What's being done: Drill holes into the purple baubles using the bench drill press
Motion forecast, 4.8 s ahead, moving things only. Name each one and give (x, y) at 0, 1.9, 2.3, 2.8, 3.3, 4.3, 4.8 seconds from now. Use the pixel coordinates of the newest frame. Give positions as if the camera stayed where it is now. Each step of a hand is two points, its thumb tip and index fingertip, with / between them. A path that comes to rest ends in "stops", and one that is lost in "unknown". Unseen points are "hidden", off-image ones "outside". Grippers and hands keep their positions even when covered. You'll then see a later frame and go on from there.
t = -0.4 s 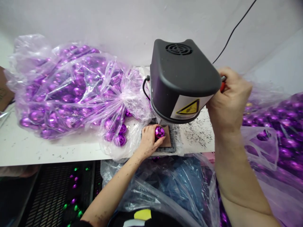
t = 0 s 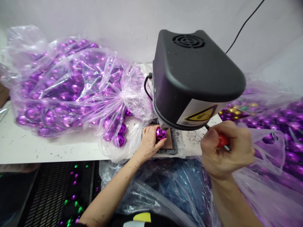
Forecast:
red-handled drill press lever: (222, 141) hidden hidden (235, 77) (234, 81) (218, 145) (211, 147)
shiny purple bauble: (161, 134) (162, 178) (162, 178) hidden hidden hidden hidden
shiny purple bauble: (122, 129) (122, 129) (130, 128) (156, 138) (161, 135) stops
left hand: (164, 138)/(161, 128) (138, 141)/(142, 132) (138, 133)/(133, 120) (160, 142)/(155, 129) (164, 139)/(161, 127) stops
right hand: (205, 130)/(209, 131) (231, 76)/(215, 88) (230, 70)/(217, 84) (225, 65)/(218, 84) (226, 65)/(216, 84) (201, 135)/(202, 133) (199, 140)/(199, 135)

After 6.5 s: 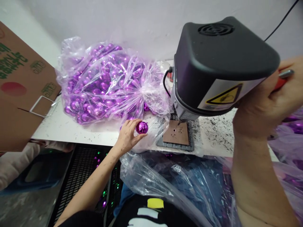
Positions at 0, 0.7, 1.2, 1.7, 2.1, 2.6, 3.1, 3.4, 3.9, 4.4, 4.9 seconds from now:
red-handled drill press lever: (280, 81) (279, 78) (280, 78) (258, 125) (240, 137) (233, 140) (240, 138) (280, 97) (278, 100) (277, 96) (278, 96)
shiny purple bauble: (142, 128) (172, 130) (177, 129) (178, 128) (177, 128) (178, 128) (178, 128) (177, 145) (167, 168) hidden hidden
left hand: (145, 133)/(143, 122) (175, 136)/(172, 124) (181, 132)/(176, 124) (181, 133)/(177, 125) (180, 132)/(177, 124) (180, 133)/(176, 124) (181, 133)/(177, 124) (182, 152)/(179, 135) (134, 129)/(133, 125) (133, 123)/(133, 124) (146, 127)/(150, 123)
right hand: (282, 63)/(248, 78) (279, 59)/(250, 78) (278, 61)/(249, 77) (238, 117)/(240, 111) (223, 128)/(224, 126) (216, 131)/(216, 130) (225, 127)/(221, 123) (270, 82)/(249, 88) (267, 86)/(248, 90) (270, 83)/(248, 90) (273, 85)/(250, 90)

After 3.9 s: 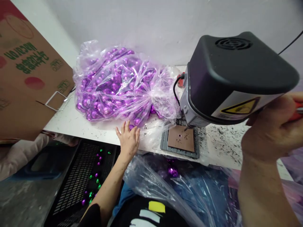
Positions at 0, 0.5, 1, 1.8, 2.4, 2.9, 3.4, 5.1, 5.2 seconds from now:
red-handled drill press lever: (295, 114) (295, 110) (295, 110) (291, 83) (290, 82) (291, 83) (299, 104) (256, 148) (287, 128)
shiny purple bauble: hidden (152, 123) (153, 125) (171, 137) (175, 132) (182, 134) stops
left hand: (140, 130)/(139, 126) (139, 124)/(139, 125) (152, 129)/(156, 125) (167, 131)/(175, 135) (179, 134)/(176, 125) (185, 139)/(183, 127) stops
right hand: (285, 100)/(263, 102) (288, 97)/(263, 102) (291, 99)/(265, 102) (293, 66)/(261, 85) (292, 64)/(259, 83) (293, 65)/(259, 83) (292, 89)/(264, 97) (242, 137)/(233, 130) (271, 120)/(257, 114)

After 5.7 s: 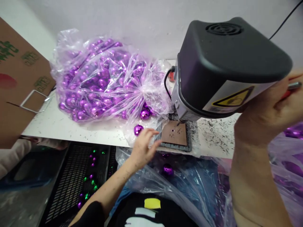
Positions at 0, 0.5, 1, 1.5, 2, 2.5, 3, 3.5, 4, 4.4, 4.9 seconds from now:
red-handled drill press lever: (289, 91) (286, 80) (279, 72) (278, 72) (279, 72) (276, 115) (243, 138) (234, 138) (218, 134) (287, 78) (281, 75)
shiny purple bauble: (138, 130) (140, 123) (168, 129) (173, 127) (175, 129) (175, 129) (176, 129) (175, 129) (176, 128) (175, 131) (166, 169)
left hand: (160, 141)/(160, 133) (146, 125)/(142, 116) (172, 129)/(169, 122) (177, 132)/(174, 121) (180, 133)/(177, 124) (179, 131)/(177, 124) (179, 132)/(176, 124) (179, 131)/(176, 125) (179, 132)/(176, 125) (180, 136)/(176, 125) (152, 120)/(152, 113)
right hand: (294, 72)/(258, 89) (297, 61)/(252, 83) (290, 51)/(251, 76) (284, 51)/(249, 75) (280, 51)/(251, 77) (266, 106)/(250, 104) (229, 130)/(226, 128) (224, 133)/(217, 128) (211, 135)/(209, 130) (295, 63)/(251, 84) (284, 67)/(256, 83)

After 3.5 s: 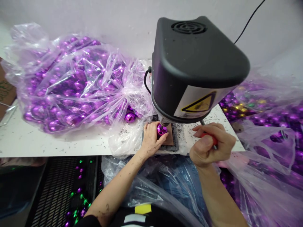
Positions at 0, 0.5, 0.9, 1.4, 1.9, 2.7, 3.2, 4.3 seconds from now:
red-handled drill press lever: (211, 138) (199, 133) (248, 79) (244, 76) (243, 73) (242, 74) (229, 128) (208, 139)
shiny purple bauble: (161, 130) (162, 129) (161, 132) (154, 174) hidden hidden hidden hidden
shiny purple bauble: (130, 117) (130, 117) (130, 117) (129, 117) (147, 133) (161, 130) stops
left hand: (165, 132)/(162, 126) (165, 132)/(162, 126) (166, 137)/(162, 126) (137, 124)/(137, 116) (145, 129)/(148, 125) (166, 134)/(162, 124) stops
right hand: (202, 134)/(197, 129) (192, 135)/(190, 130) (252, 65)/(221, 84) (244, 69)/(225, 83) (245, 59)/(225, 80) (244, 53)/(221, 79) (217, 124)/(214, 117) (198, 135)/(195, 130)

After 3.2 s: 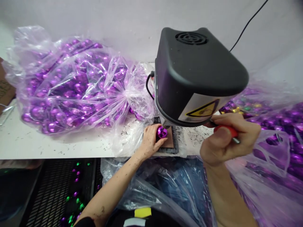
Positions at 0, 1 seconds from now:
red-handled drill press lever: (229, 132) (209, 142)
right hand: (217, 127)/(214, 121) (199, 138)/(196, 133)

